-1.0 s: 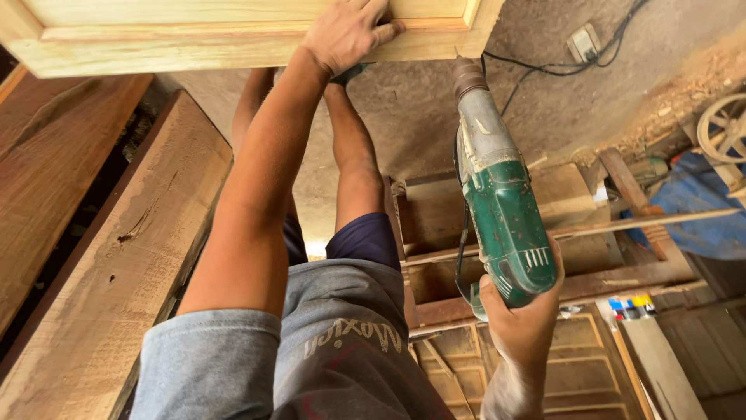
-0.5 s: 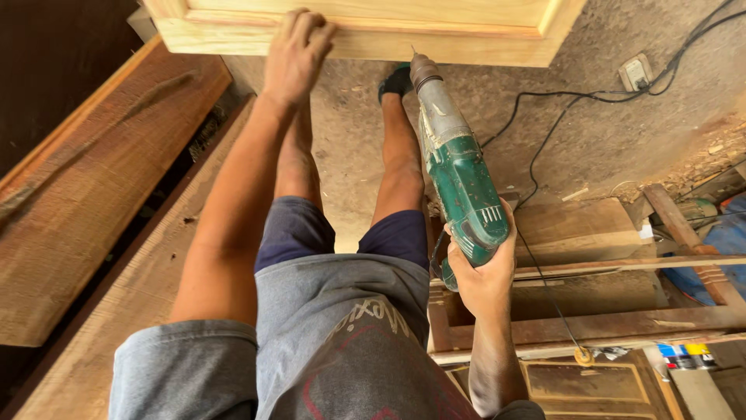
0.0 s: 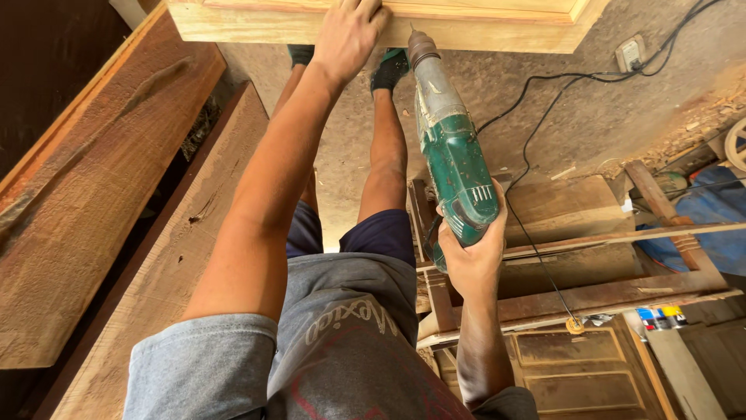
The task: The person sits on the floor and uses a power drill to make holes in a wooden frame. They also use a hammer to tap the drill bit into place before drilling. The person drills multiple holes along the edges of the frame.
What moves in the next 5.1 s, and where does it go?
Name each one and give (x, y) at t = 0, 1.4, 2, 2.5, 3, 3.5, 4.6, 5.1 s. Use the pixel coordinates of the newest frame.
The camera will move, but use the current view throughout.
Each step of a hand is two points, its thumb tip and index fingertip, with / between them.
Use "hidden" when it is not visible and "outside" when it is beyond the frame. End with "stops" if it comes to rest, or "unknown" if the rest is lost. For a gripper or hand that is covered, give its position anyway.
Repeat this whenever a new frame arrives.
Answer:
green and grey power drill: (452, 152) (447, 136) (446, 134) (441, 129) (433, 121) (432, 119) (440, 120) (500, 206)
pale wooden framed panel: (385, 21) hidden (377, 25) (376, 22) (373, 16) (375, 15) (370, 10) hidden
right hand: (446, 222)/(488, 179) (439, 209)/(485, 165) (440, 205)/(483, 161) (435, 203)/(479, 156) (430, 194)/(475, 143) (430, 193)/(473, 142) (444, 205)/(488, 151) (486, 278)/(533, 247)

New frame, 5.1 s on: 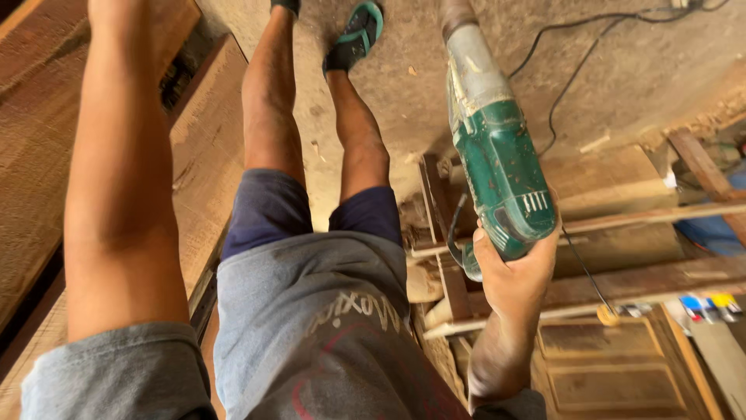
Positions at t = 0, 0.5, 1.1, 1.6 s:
green and grey power drill: (495, 146) (483, 161) (376, 84) (364, 65)
left hand: (263, 20)/(262, 15) outside outside outside
right hand: (482, 233)/(536, 193) (469, 233)/(515, 193) (378, 173)/(423, 118) (374, 157)/(414, 93)

